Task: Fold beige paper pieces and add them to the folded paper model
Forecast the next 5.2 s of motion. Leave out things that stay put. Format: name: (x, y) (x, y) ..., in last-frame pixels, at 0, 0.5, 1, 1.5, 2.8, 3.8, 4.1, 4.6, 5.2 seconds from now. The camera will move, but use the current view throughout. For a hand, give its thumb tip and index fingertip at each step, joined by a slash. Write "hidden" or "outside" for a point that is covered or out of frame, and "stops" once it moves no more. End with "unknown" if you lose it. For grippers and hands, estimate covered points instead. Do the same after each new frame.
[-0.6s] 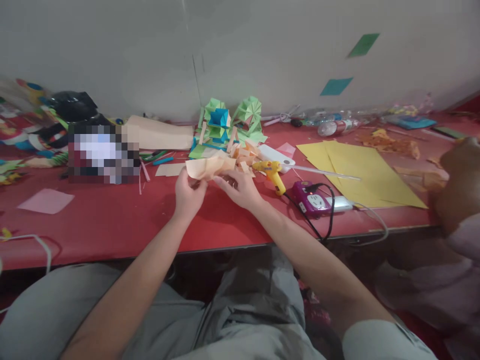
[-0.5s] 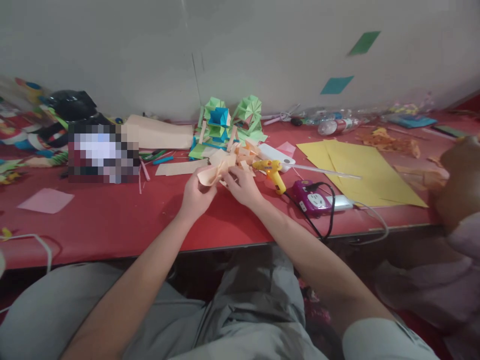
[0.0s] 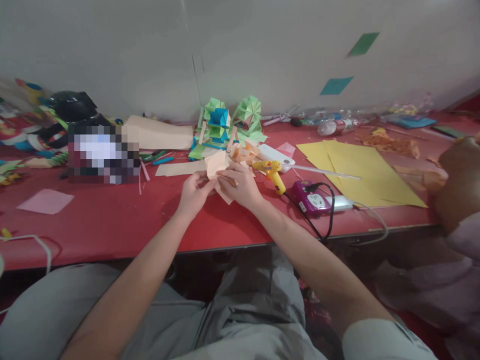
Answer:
beige folded paper piece: (217, 168) (219, 168) (216, 168) (214, 171) (211, 174) (215, 181) (214, 185) (214, 190) (213, 191)
left hand: (219, 179)/(214, 175) (219, 180)/(219, 182) (213, 175)/(214, 179) (206, 171)/(206, 179) (208, 174)/(205, 174) (214, 184)/(213, 174) (206, 171)/(213, 172) (213, 177)/(209, 175) (215, 178)/(214, 174)
right hand: (219, 178)/(216, 175) (217, 179)/(215, 179) (217, 183)/(211, 183) (221, 169)/(222, 168) (217, 176)/(223, 185) (226, 168)/(227, 167) (221, 175)/(223, 169) (222, 176)/(217, 175) (221, 179)/(214, 177)

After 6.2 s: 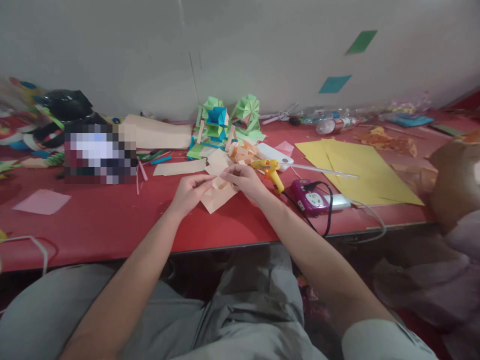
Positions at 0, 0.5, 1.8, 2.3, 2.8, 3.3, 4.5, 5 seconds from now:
beige folded paper piece: (218, 193) (214, 195) (214, 188) (215, 187) stops
left hand: (215, 181)/(217, 177) (213, 178)/(214, 175) (213, 178)/(211, 173) (212, 179)/(211, 174) (210, 179)/(209, 177) (206, 175)/(204, 173) (212, 176)/(210, 173) (209, 175)/(207, 175)
right hand: (219, 173)/(224, 176) (213, 185)/(213, 184) (220, 173)/(222, 167) (222, 170)/(223, 171) (222, 173)/(223, 180) (220, 172)/(222, 178) (218, 172)/(226, 181) (221, 170)/(225, 179)

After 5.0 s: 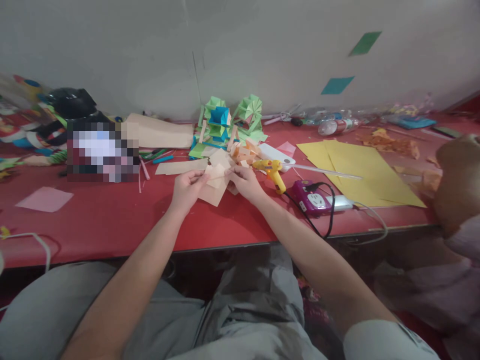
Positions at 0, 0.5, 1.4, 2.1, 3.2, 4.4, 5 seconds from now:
beige folded paper piece: (215, 184) (217, 185) (215, 187) (215, 190) (220, 196) stops
left hand: (211, 174)/(209, 174) (210, 175)/(211, 173) (217, 179)/(213, 173) (220, 180)/(216, 174) (222, 185)/(220, 187) stops

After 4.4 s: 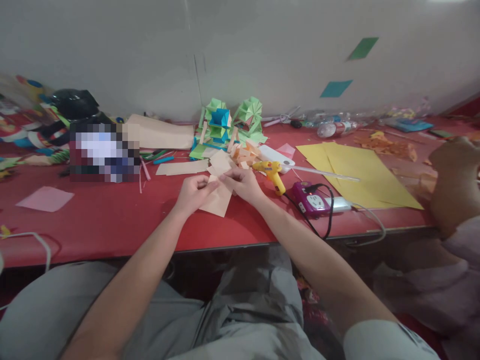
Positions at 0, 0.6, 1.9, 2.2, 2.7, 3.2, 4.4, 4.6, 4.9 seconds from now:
beige folded paper piece: (217, 196) (219, 197) (217, 178) (217, 170) (217, 173) (215, 176) (215, 179) (214, 178) (218, 173)
left hand: (222, 183)/(217, 186) (225, 185)/(219, 187) (210, 172)/(211, 179) (211, 178)/(207, 185) (214, 180)/(212, 176) (209, 179)/(211, 179) (211, 181)/(211, 173) stops
right hand: (219, 176)/(221, 182) (221, 175)/(225, 182) (221, 173)/(224, 177) (221, 171)/(229, 180) (224, 174)/(223, 159) (220, 178)/(219, 176) (223, 183)/(213, 175) (223, 180)/(216, 174) (226, 176)/(231, 167)

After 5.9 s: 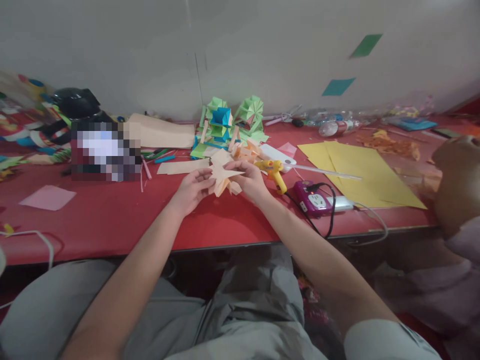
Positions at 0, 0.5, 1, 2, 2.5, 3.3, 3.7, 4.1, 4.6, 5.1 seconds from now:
beige folded paper piece: (224, 178) (222, 183) (222, 187) (216, 166) (222, 168) (214, 168) (215, 171) (217, 171) stops
left hand: (217, 179)/(213, 172) (214, 181)/(211, 174) (218, 180)/(214, 175) (197, 165)/(192, 165) (220, 184)/(222, 184) (210, 173)/(203, 168) (212, 179)/(209, 170) (212, 175)/(212, 180) (214, 175)/(214, 173) (210, 175)/(211, 177)
right hand: (226, 174)/(228, 169) (224, 184)/(222, 172) (223, 182)/(220, 175) (234, 161)/(235, 160) (220, 174)/(223, 170) (222, 172)/(226, 174) (218, 179)/(218, 174) (222, 180)/(213, 174) (224, 181)/(210, 176) (225, 182)/(215, 172)

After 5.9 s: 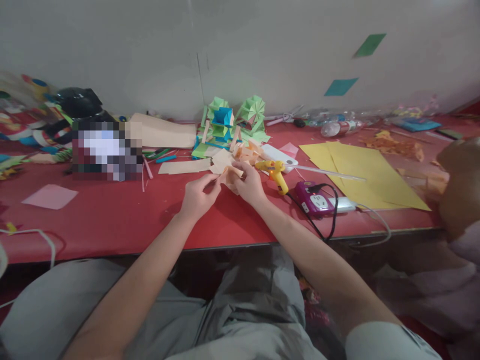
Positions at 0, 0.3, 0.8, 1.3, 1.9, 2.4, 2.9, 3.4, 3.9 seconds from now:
beige folded paper piece: (229, 178) (231, 181) (231, 181) (214, 170) (219, 179) stops
left hand: (219, 182)/(222, 180) (222, 185)/(226, 182) (220, 184)/(226, 179) (206, 175)/(205, 166) (211, 180)/(215, 177) (214, 181)/(215, 179) (213, 178)/(212, 172) stops
right hand: (232, 175)/(231, 166) (233, 178)/(229, 171) (237, 182)/(233, 172) (222, 177)/(231, 159) (224, 181)/(223, 182) (226, 186)/(218, 182) (222, 184)/(215, 183) (227, 183)/(213, 182) (221, 181)/(218, 182)

